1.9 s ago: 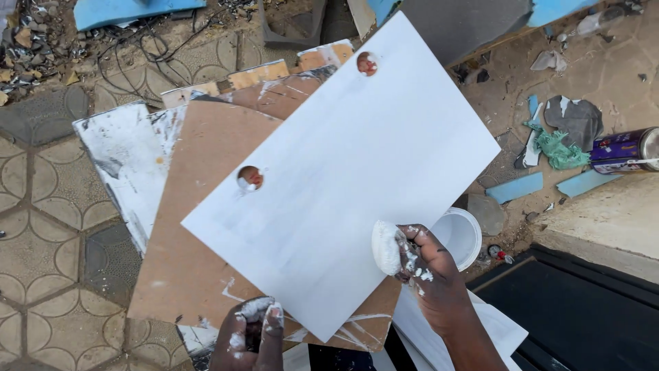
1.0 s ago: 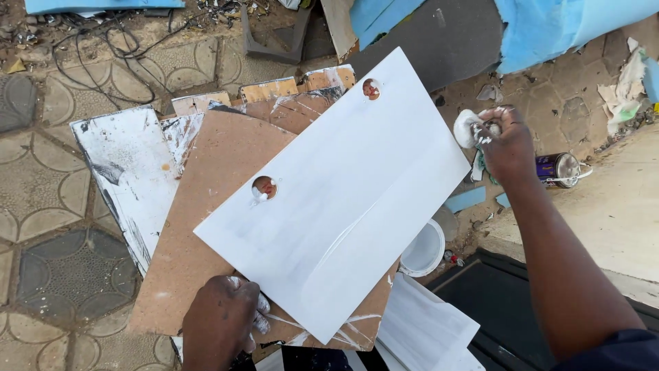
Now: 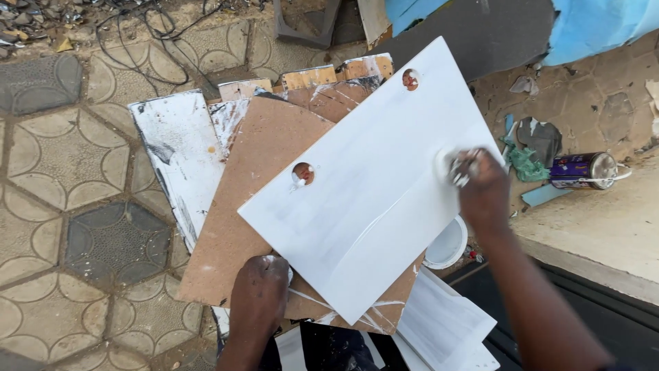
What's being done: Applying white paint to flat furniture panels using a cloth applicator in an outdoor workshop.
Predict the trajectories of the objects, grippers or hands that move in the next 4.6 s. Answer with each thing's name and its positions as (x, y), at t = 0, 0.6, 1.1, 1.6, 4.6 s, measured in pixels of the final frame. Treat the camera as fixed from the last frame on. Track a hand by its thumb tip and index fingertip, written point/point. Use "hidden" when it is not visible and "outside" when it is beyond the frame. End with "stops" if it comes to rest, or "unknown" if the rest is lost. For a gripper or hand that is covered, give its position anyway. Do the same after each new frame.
white cloth paint applicator: (451, 167) (487, 128) (294, 303) (501, 100) (446, 228)
left hand: (276, 273)/(266, 285) (267, 284)/(260, 307) (265, 294)/(264, 320) (266, 296)/(259, 320) (289, 256)/(279, 283)
right hand: (463, 173)/(457, 166) (491, 126)/(491, 128) (307, 304)/(304, 299) (505, 109)/(503, 100) (472, 236)/(444, 206)

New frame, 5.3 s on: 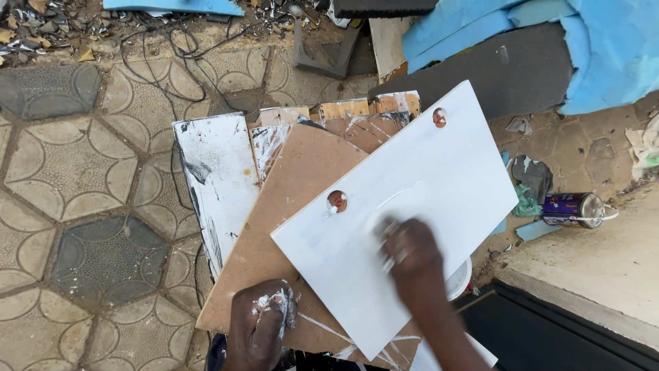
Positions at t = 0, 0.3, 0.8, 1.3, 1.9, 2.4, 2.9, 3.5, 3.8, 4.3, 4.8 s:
white cloth paint applicator: (381, 233) (462, 170) (322, 294) (500, 136) (363, 249) (438, 178) (402, 198) (309, 261) (356, 215) (457, 135) (280, 311)
left hand: (281, 291)/(283, 326) (289, 296)/(275, 322) (283, 295)/(278, 325) (293, 291)/(271, 322) (284, 292)/(280, 323) (291, 288)/(281, 321) (262, 283)/(275, 322) (247, 290)/(255, 290) (253, 288)/(273, 314) (277, 288)/(283, 311) (214, 337)/outside
right hand: (394, 230)/(388, 227) (470, 173)/(470, 173) (338, 292)/(335, 287) (505, 136)/(509, 132) (373, 248)/(369, 241) (448, 171)/(449, 175) (412, 194)/(409, 194) (323, 250)/(318, 249) (367, 214)/(362, 211) (469, 137)/(463, 129) (300, 313)/(294, 299)

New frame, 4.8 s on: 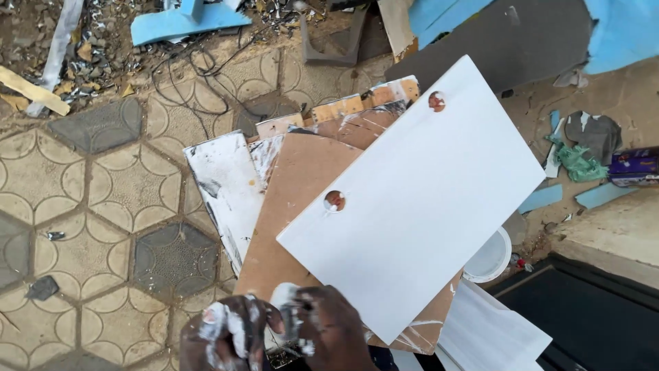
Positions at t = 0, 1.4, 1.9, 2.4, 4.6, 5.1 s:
white cloth paint applicator: (287, 306) (450, 244) (459, 252) (520, 263) (424, 88) (351, 198)
right hand: (304, 308)/(301, 295) (461, 244)/(456, 245) (466, 243)/(465, 245) (550, 252)/(508, 230) (428, 80)/(429, 75) (366, 212)/(356, 211)

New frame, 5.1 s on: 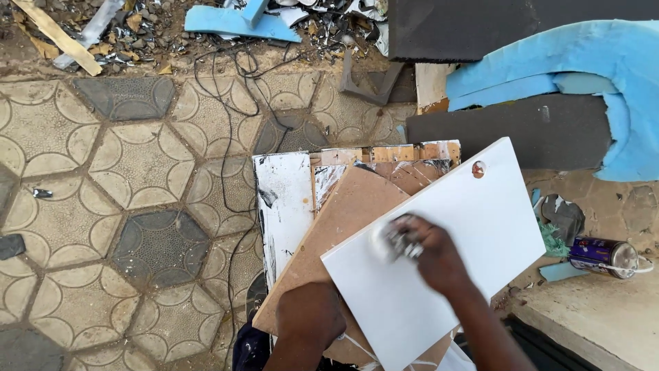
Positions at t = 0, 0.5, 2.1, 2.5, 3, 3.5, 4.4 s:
white cloth paint applicator: (389, 240) (339, 274) (510, 140) (463, 156) (412, 319) outside outside
left hand: (329, 317)/(330, 311) (330, 320)/(329, 317) (337, 366)/(324, 350) (335, 332)/(321, 312) (335, 329)/(318, 315) (315, 366)/(309, 361) outside
right hand: (400, 255)/(394, 254) (343, 277)/(356, 291) (528, 134)/(518, 130) (474, 153)/(473, 149) (428, 315)/(421, 308) outside outside

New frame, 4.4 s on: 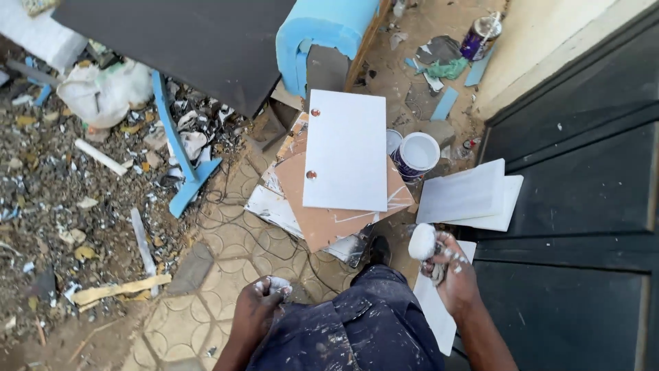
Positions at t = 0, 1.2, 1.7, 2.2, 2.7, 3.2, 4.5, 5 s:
white panel with two hinge holes: (346, 150) (346, 150) (346, 150) (346, 150) (346, 150) (346, 150) (338, 140) (344, 133)
white cloth paint applicator: (422, 242) (372, 233) (362, 233) (372, 234) (375, 225) (388, 225) (363, 225) (356, 226)
left hand: (285, 289)/(275, 300) (321, 91)/(309, 99) (355, 72)/(338, 85) (379, 87)/(368, 94) (385, 90)/(372, 98) (380, 91)/(370, 96) (377, 70)/(371, 73) (378, 48)/(372, 65)
right hand: (431, 260)/(430, 235) (356, 223)/(368, 228) (363, 220)/(350, 215) (374, 222)/(366, 221) (378, 213)/(372, 211) (387, 210)/(385, 215) (368, 213)/(354, 205) (360, 213)/(349, 205)

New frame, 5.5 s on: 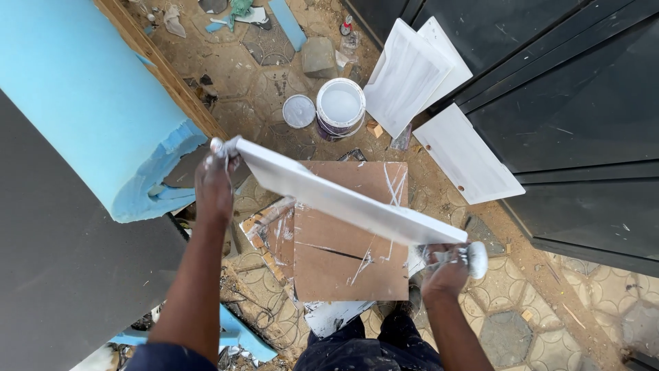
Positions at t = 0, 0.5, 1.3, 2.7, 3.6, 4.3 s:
white panel with two hinge holes: (345, 201) (340, 234) (340, 234) (363, 185) (568, 326) outside
white cloth paint applicator: (476, 260) (481, 272) (481, 270) (481, 240) outside outside
left hand: (218, 149)/(243, 150) (208, 257)/(225, 245) (216, 247)/(227, 254) (250, 158)/(260, 151) (512, 312)/(542, 301) outside
right hand: (456, 248)/(456, 236) (476, 259)/(446, 244) (474, 256)/(446, 242) (475, 229)/(454, 217) outside outside

